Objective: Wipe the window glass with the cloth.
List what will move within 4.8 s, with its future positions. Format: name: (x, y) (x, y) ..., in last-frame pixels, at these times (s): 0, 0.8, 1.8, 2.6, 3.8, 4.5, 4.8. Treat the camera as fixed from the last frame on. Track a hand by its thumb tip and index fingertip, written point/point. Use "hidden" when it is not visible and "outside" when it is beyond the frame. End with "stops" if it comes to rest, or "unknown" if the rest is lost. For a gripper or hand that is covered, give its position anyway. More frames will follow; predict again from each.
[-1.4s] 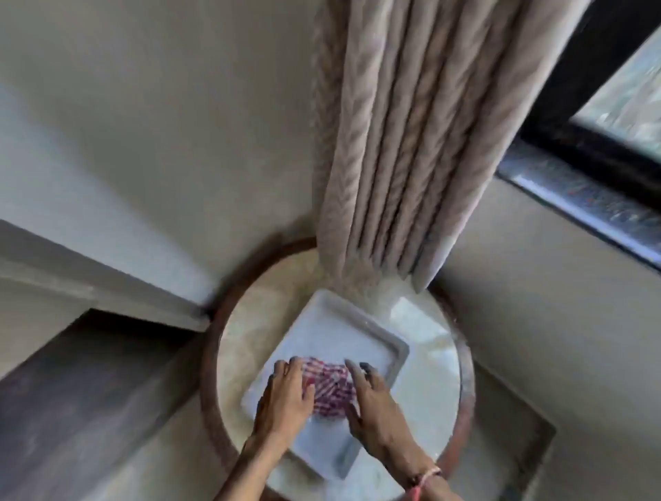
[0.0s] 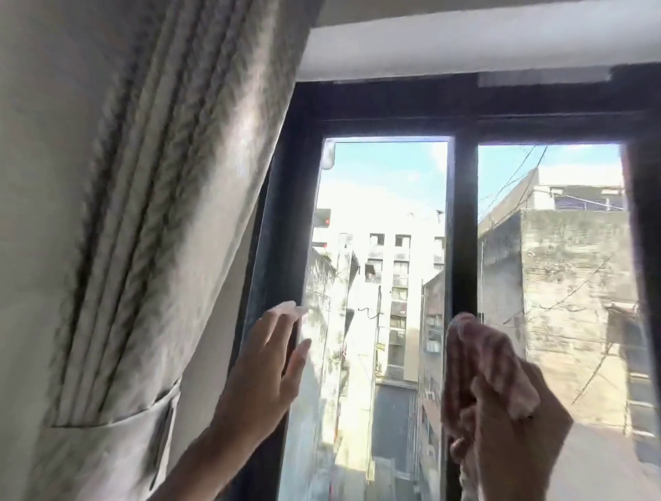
red and white checkered cloth: (485, 372) (374, 307) (409, 314) (367, 295) (572, 337) (519, 352) (606, 336)
left hand: (312, 342)/(309, 312) (308, 333)/(294, 300) (306, 334)/(296, 301) (303, 332)/(295, 300) (408, 331)/(392, 289) (445, 326)/(434, 288) (445, 325)/(436, 288)
right hand: (492, 371)/(486, 348) (361, 316)/(362, 290) (392, 305)/(410, 282) (357, 300)/(359, 276) (557, 346)/(567, 316) (480, 352)/(481, 322) (579, 328)/(600, 305)

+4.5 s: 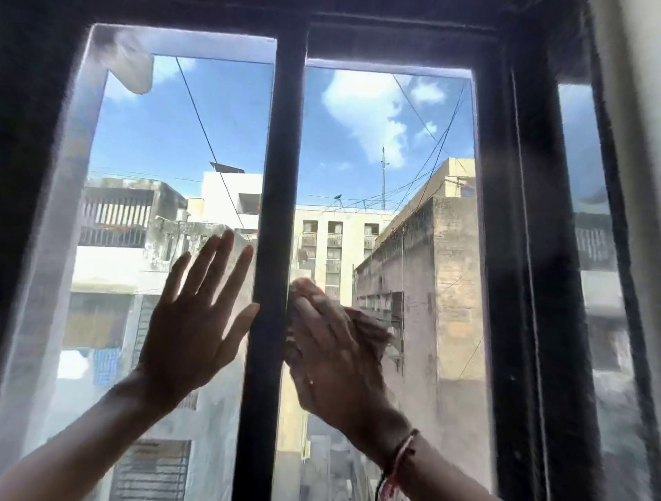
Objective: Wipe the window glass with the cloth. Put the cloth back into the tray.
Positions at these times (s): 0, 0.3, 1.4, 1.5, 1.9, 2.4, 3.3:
red and white checkered cloth: (336, 325) (439, 294) (435, 336) (429, 323) (378, 262) (352, 275) outside
left hand: (251, 298)/(240, 247) (251, 298)/(241, 245) (259, 308)/(242, 250) (259, 310)/(242, 252) (257, 309)/(240, 249) (263, 312)/(246, 248) outside
right hand: (298, 330)/(299, 289) (416, 289)/(441, 260) (414, 340)/(430, 297) (404, 318)/(430, 280) (356, 266)/(360, 228) (335, 289)/(323, 256) outside

